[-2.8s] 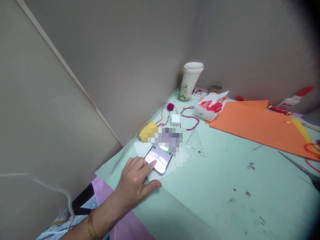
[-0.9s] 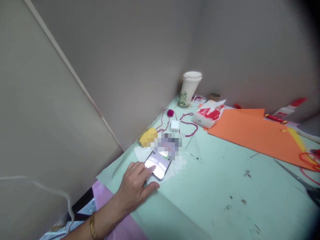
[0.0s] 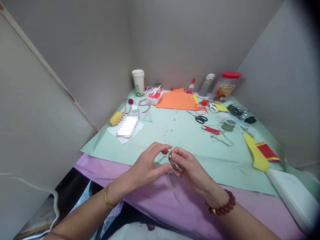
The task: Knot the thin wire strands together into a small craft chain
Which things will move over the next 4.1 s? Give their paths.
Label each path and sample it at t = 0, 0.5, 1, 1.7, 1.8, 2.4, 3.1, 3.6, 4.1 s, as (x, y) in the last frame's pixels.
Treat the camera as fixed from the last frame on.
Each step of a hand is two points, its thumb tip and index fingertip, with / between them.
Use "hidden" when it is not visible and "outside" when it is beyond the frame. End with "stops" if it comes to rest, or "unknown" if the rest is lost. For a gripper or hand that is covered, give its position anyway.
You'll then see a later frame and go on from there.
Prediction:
thin pale green knotted wire strands: (170, 159) (178, 163) (183, 144) (186, 142) (185, 142) (182, 138) (181, 139) (181, 141) (180, 142)
left hand: (170, 164)/(172, 149) (177, 161)/(183, 159) (183, 143)/(185, 145) (184, 142)/(184, 146) (183, 142)/(183, 147) (184, 135)/(181, 139) (180, 134)/(179, 137) (181, 136)/(179, 139) (179, 133)/(178, 140)
right hand: (172, 153)/(172, 158) (182, 156)/(183, 162) (188, 135)/(188, 140) (190, 131)/(191, 137) (190, 131)/(190, 137) (184, 135)/(182, 138) (188, 132)/(183, 139) (184, 139)/(185, 143) (184, 137)/(183, 139)

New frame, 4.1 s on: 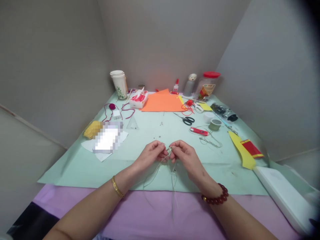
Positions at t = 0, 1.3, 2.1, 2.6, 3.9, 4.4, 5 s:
thin pale green knotted wire strands: (169, 153) (167, 151) (171, 153) (167, 147) (180, 158) (178, 158) (181, 158)
left hand: (166, 143)/(166, 151) (165, 142)/(163, 146) (175, 139)/(172, 144) (172, 134)/(168, 139) (187, 146)/(181, 151) (186, 148)/(182, 152) (186, 149)/(181, 154)
right hand: (172, 147)/(171, 149) (174, 148)/(172, 152) (171, 157)/(171, 163) (193, 168)/(189, 177) (186, 158)/(185, 164) (180, 159)/(180, 160) (183, 158)/(185, 162)

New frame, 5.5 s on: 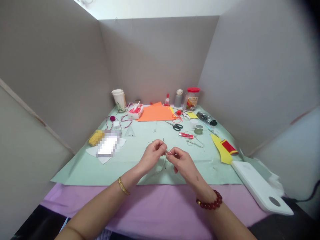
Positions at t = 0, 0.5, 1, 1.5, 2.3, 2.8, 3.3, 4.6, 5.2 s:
thin pale green knotted wire strands: (166, 153) (166, 153) (164, 152) (164, 154) (160, 134) (158, 129) stops
left hand: (166, 145)/(165, 150) (166, 146)/(165, 151) (164, 144)/(163, 150) (165, 146)/(163, 150) (162, 127)/(160, 128) (159, 122)/(158, 123) (158, 122)/(156, 121) (155, 123)/(155, 126) (156, 126)/(156, 129)
right hand: (168, 154)/(169, 159) (168, 156)/(170, 159) (168, 154)/(165, 162) (165, 157)/(162, 163) unknown

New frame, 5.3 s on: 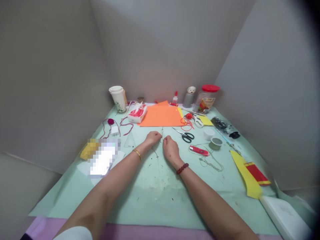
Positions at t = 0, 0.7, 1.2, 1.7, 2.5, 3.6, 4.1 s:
right hand: (166, 140)/(165, 141) (166, 140)/(164, 142) (159, 183)/(158, 188) (160, 134)/(162, 133) (164, 136)/(165, 137) stops

